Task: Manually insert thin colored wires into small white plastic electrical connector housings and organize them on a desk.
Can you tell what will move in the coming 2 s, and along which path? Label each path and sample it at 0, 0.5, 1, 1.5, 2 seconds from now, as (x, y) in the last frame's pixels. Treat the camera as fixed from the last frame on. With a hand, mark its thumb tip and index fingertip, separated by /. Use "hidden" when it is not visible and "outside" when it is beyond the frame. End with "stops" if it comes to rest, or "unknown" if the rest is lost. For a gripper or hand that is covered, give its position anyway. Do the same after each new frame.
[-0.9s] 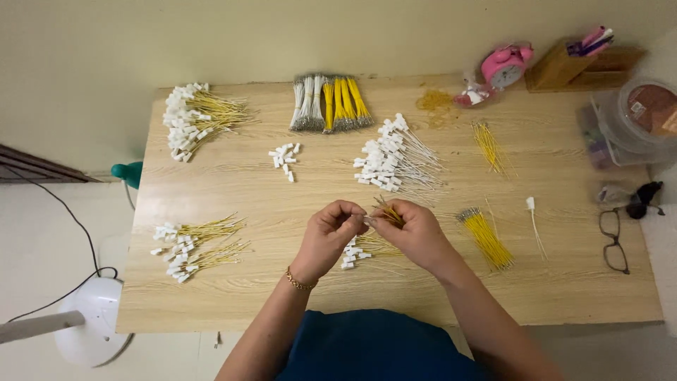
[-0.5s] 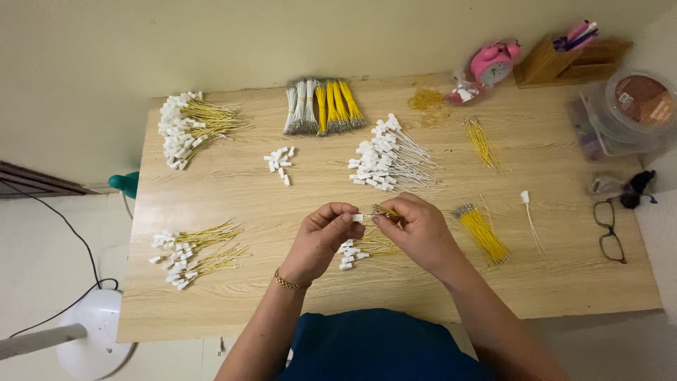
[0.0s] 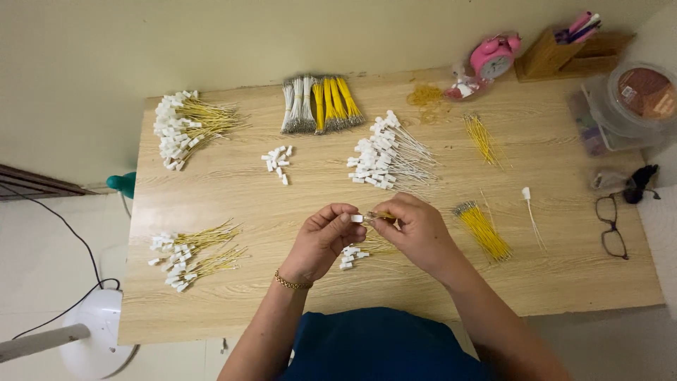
white connector with wire: (357, 218) (358, 211) (361, 203) hidden hidden
small bunch of yellow wires: (385, 217) (381, 207) (373, 200) (401, 177) (412, 166)
left hand: (344, 214)/(352, 210) (347, 208)/(354, 203) (353, 199)/(357, 197) (350, 195)/(345, 192) (363, 168)/(362, 161)
right hand: (375, 224)/(375, 219) (374, 214)/(377, 213) (370, 205)/(374, 201) (395, 182)/(395, 172) (401, 170)/(401, 169)

